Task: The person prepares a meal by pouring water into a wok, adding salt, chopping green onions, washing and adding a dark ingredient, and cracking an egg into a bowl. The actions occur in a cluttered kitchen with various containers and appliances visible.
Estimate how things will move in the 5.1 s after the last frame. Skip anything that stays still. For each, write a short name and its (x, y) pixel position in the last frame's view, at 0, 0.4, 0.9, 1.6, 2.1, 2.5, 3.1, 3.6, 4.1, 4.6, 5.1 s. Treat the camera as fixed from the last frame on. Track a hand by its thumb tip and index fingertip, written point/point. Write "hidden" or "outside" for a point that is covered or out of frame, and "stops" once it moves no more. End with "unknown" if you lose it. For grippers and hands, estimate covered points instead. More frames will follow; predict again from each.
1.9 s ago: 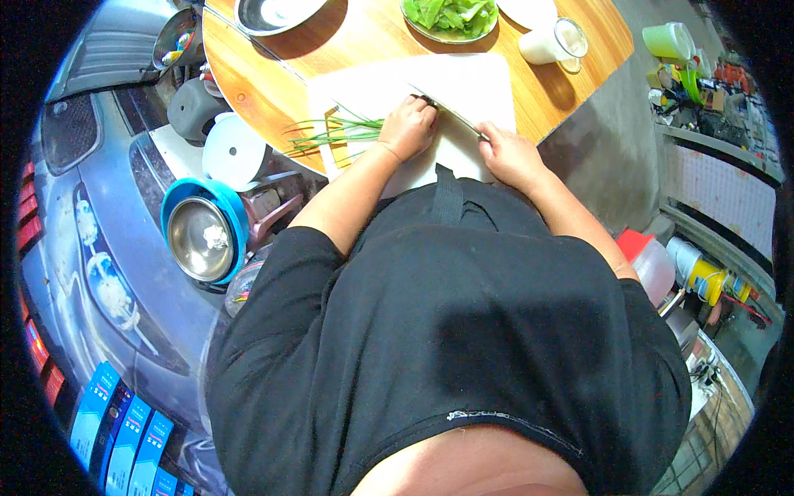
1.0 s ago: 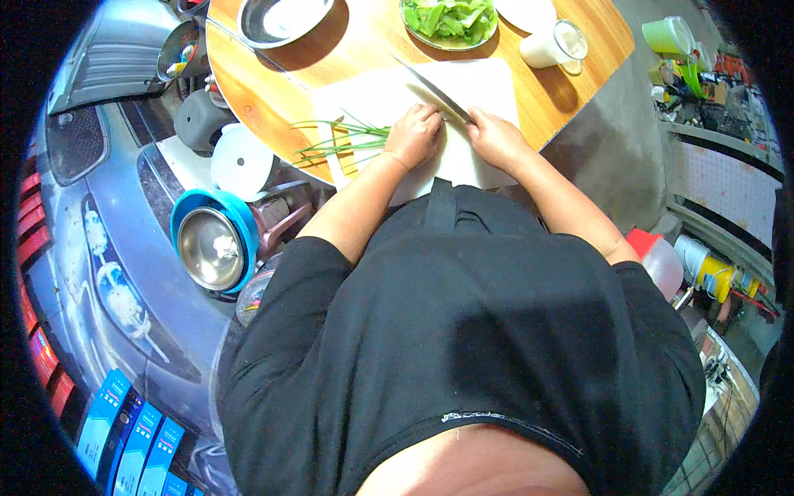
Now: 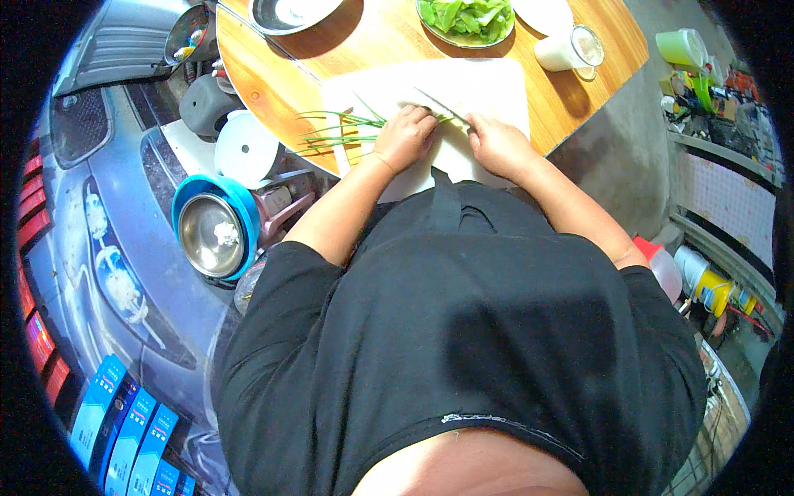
kitchen knife with dark handle: (454, 114) (445, 104) (466, 93) (458, 100) (450, 99) (444, 100) (453, 99) (445, 103) (451, 100) (441, 102) (443, 102)
bunch of green onions: (370, 128) (371, 126) (368, 129) (374, 130) (376, 133) (376, 134) (375, 140) (380, 140) (376, 141) (385, 140) (383, 141)
right hand: (472, 134)/(469, 120) (462, 130)/(460, 118) (476, 120)/(477, 107) (470, 116)/(470, 105) (465, 119)/(465, 106) (459, 120)/(461, 107) (465, 119)/(467, 106) (460, 122)/(459, 110) (463, 120)/(463, 109) (459, 124)/(458, 112) (456, 119)/(457, 106)

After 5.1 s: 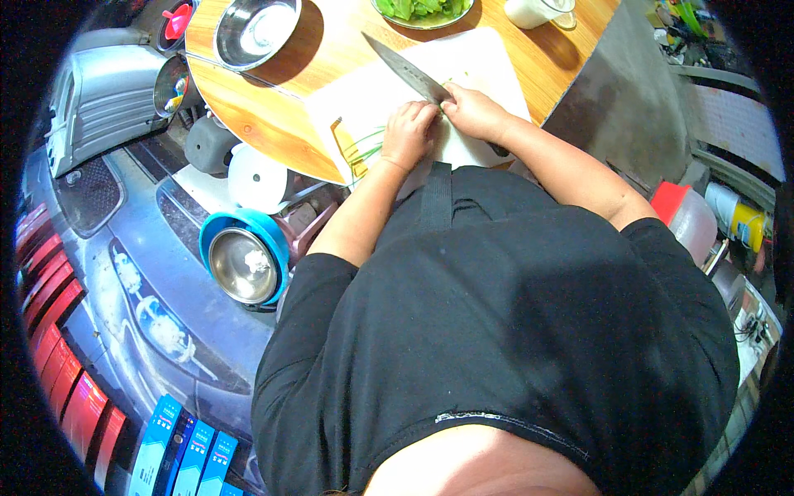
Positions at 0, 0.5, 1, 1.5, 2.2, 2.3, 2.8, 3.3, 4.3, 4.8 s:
kitchen knife with dark handle: (428, 88) (439, 104) (452, 95) (433, 92) (416, 94) (424, 97) (429, 95) (424, 93) (431, 94) (427, 104)
bunch of green onions: (380, 141) (393, 134) (400, 133) (393, 136) (392, 139) (393, 137) (394, 143) (413, 131) (418, 129) (433, 107)
left hand: (431, 126)/(434, 111) (423, 127)/(421, 118) (433, 120)/(429, 116) (427, 126)/(422, 122) (424, 132)/(422, 124) (424, 129)/(421, 124) (419, 139)/(425, 123) (431, 132)/(434, 122) (431, 135)/(431, 119) (425, 130)/(420, 123)
right hand: (445, 102)/(444, 88) (462, 122)/(460, 112) (470, 114)/(470, 100) (458, 113)/(455, 98) (437, 110)/(436, 100) (443, 114)/(442, 105) (448, 111)/(446, 96) (451, 111)/(449, 102) (450, 110)/(448, 101) (449, 120)/(447, 110)

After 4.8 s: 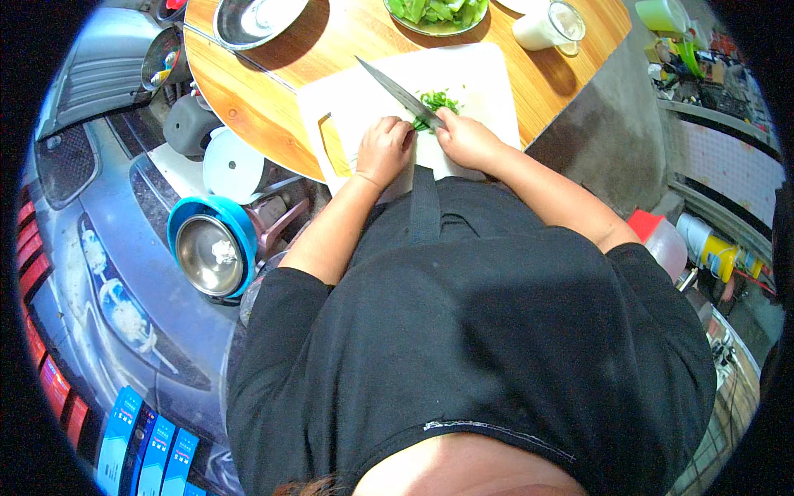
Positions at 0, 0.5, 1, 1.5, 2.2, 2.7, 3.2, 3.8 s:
kitchen knife with dark handle: (419, 110) (411, 105) (407, 107) (400, 103) (403, 110) (405, 111) (404, 114) (403, 105)
bunch of green onions: (426, 114) (433, 106) (432, 104) (436, 99) (429, 109) (433, 105) (430, 107) (436, 101)
right hand: (439, 130)/(438, 119) (435, 127)/(434, 116) (428, 125)/(428, 114) (421, 118)/(419, 108) (429, 130)/(427, 118) (432, 130)/(431, 119) (428, 132)/(427, 122) (427, 125)/(425, 114)

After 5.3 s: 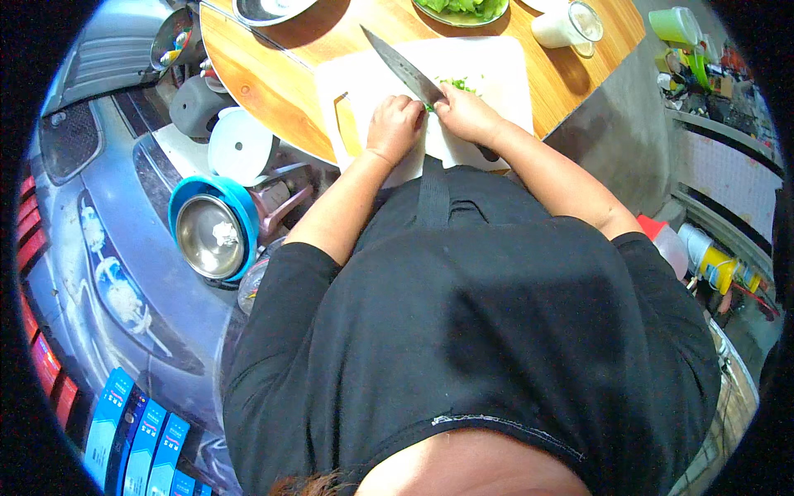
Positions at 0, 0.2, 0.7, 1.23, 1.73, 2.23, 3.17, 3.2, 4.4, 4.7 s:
kitchen knife with dark handle: (422, 87) (440, 91) (434, 92) (412, 98) (422, 88) (426, 100) (465, 88) stops
left hand: (419, 118)/(419, 110) (415, 123)/(419, 114) (412, 128)/(413, 117) (412, 126)/(407, 120) (424, 113)/(423, 106) (407, 119)/(403, 111) (430, 111)/(425, 107) (429, 110)/(425, 105) (379, 266)/(371, 266) (351, 270)/(344, 270)
right hand: (442, 105)/(441, 93) (457, 108)/(456, 98) (448, 112)/(447, 101) (433, 117)/(432, 105) (442, 106)/(440, 94) (449, 121)/(446, 110) (488, 121)/(488, 104) (488, 120)/(490, 101) outside outside

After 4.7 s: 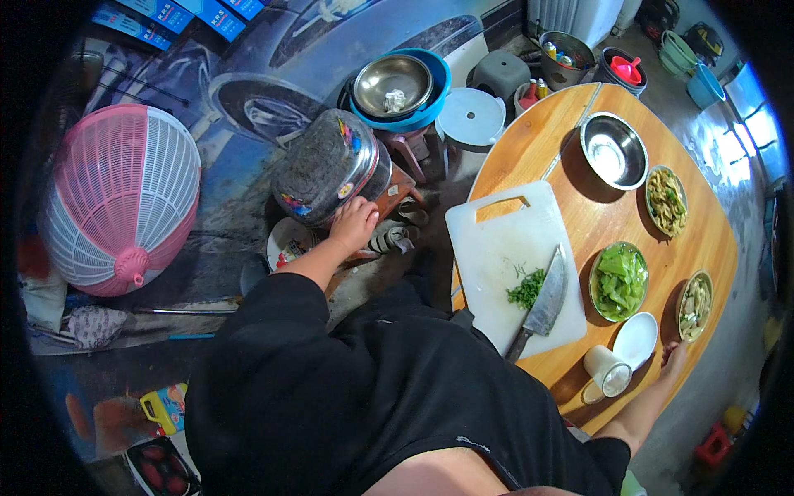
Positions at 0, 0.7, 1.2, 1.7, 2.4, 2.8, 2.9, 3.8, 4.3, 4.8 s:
large steel basin with white wad: (392, 87) (392, 87) (397, 85) (387, 51) (305, 166) stops
medium steel bowl: hidden hidden hidden (327, 76) (327, 76) (370, 82) (372, 82) (336, 111) (377, 194) (459, 203)
left hand: (375, 215)/(374, 209) (337, 217)/(340, 215) (312, 268)/(315, 269) (300, 225)/(302, 223) (272, 215)/(283, 218) (267, 249)/(272, 253) (273, 255)/(275, 257) (310, 222)/(314, 231) (330, 141)/(343, 155) (405, 171)/(406, 172)
right hand: (688, 336)/(675, 346) (426, 123)/(431, 132) (424, 99)/(423, 105) (414, 72)/(419, 73) (406, 110)/(412, 120) (431, 115)/(448, 108) (438, 113)/(448, 111) (438, 175)/(440, 176) (427, 228)/(431, 218) (557, 320)/(556, 307)

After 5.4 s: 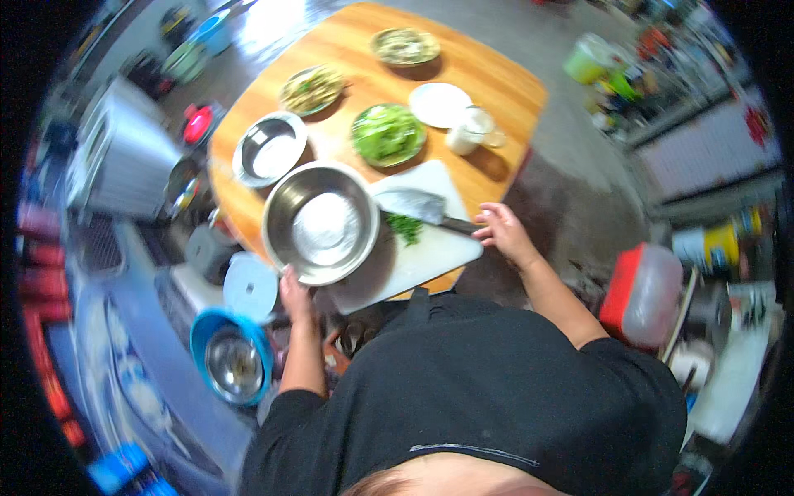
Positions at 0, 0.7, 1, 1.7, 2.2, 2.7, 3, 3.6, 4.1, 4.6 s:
medium steel bowl: (320, 223) hidden hidden (609, 475) hidden hidden hidden hidden hidden hidden
left hand: (290, 274)/(294, 272) (563, 237)/(556, 225) (646, 320)/(651, 315) (638, 436)/(641, 437) (599, 490)/(603, 491) outside outside outside outside outside
right hand: (486, 211)/(481, 207) (602, 329)/(604, 315) (623, 392)/(626, 384) unknown

